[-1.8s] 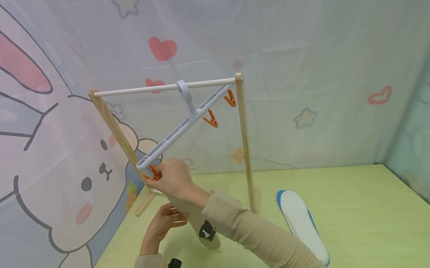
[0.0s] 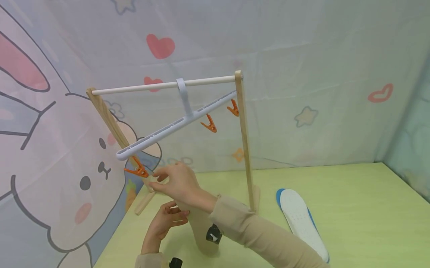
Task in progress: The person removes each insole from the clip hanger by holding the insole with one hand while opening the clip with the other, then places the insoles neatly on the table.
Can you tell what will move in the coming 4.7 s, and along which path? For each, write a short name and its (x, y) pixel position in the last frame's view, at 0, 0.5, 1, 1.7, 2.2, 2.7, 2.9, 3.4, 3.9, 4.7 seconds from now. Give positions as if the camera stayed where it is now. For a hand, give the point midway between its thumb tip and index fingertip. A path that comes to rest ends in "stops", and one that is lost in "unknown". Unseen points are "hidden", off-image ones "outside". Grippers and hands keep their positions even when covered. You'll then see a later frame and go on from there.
beige insole: hidden (199, 214) (199, 213) (203, 210) (207, 206) (215, 206) (217, 205) (224, 202) (238, 201) (278, 209)

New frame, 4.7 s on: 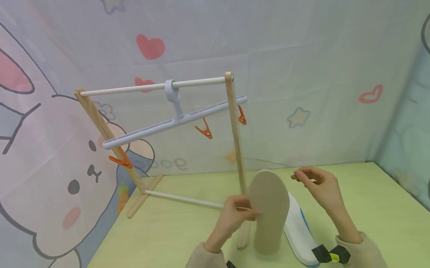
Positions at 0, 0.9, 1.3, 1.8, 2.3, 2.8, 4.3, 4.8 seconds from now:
beige insole: (270, 211) (289, 198) (296, 198) (303, 202) (308, 207) (302, 206) (294, 210) (293, 212)
left hand: (256, 204) (275, 192) (282, 191) (289, 194) (294, 196) (287, 193) (278, 193) (275, 193)
right hand: (289, 171) (304, 167) (308, 167) (312, 167) (318, 166) stops

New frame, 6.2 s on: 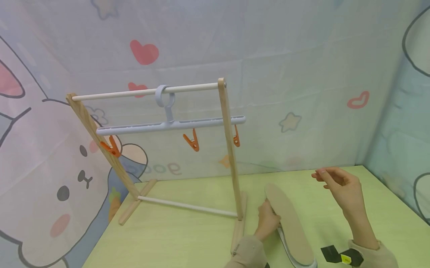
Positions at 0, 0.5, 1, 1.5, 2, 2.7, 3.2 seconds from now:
left hand: (272, 208) (272, 211) (270, 212) (269, 214) (273, 207) (266, 193) (254, 188)
right hand: (308, 170) (308, 170) (304, 171) (303, 170) (301, 172) (297, 174) (288, 177)

